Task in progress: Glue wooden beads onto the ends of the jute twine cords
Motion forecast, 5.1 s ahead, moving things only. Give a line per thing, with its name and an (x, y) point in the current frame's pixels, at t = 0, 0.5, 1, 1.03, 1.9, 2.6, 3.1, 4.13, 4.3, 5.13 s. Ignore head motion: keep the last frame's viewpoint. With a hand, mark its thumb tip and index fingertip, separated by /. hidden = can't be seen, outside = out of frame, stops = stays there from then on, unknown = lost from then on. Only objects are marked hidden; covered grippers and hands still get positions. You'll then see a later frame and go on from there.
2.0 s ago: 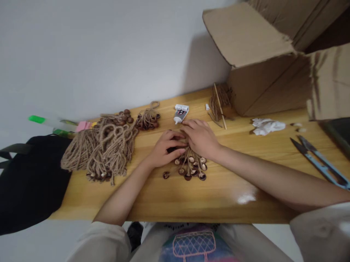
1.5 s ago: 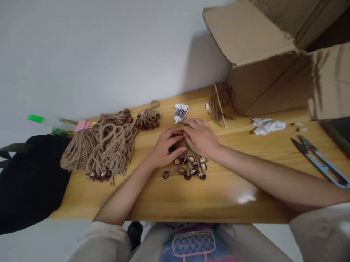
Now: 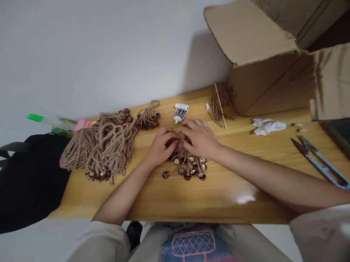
jute twine tassel with wooden beads: (190, 162) (190, 162) (188, 161) (188, 161) (186, 160) (186, 160) (187, 160) (181, 161) stops
left hand: (177, 140)/(180, 140) (178, 141)/(180, 140) (177, 139)/(178, 141) (177, 139)/(178, 141) (173, 139)/(177, 138) (173, 139)/(176, 137) (172, 139)/(175, 137) (161, 129)/(170, 134) (164, 131)/(172, 136) (148, 128)/(160, 131)
right hand: (183, 140)/(182, 138) (183, 137)/(184, 139) (181, 139)/(182, 140) (180, 140)/(182, 139) (188, 128)/(186, 130) (188, 138)/(186, 135) (195, 139)/(188, 137) (185, 136)/(186, 139) (185, 137)/(185, 138) (180, 142)/(180, 143)

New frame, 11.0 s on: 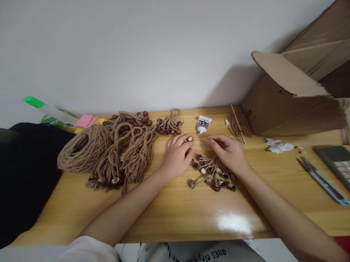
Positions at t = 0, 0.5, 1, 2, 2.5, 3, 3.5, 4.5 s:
round wooden bead: (190, 139) (190, 141) (194, 144) (194, 146) stops
right hand: (212, 141)/(207, 140) (206, 146)/(202, 144) (202, 147)/(198, 146) (203, 146)/(201, 146) (201, 144)/(201, 148) (202, 146)/(201, 149) stops

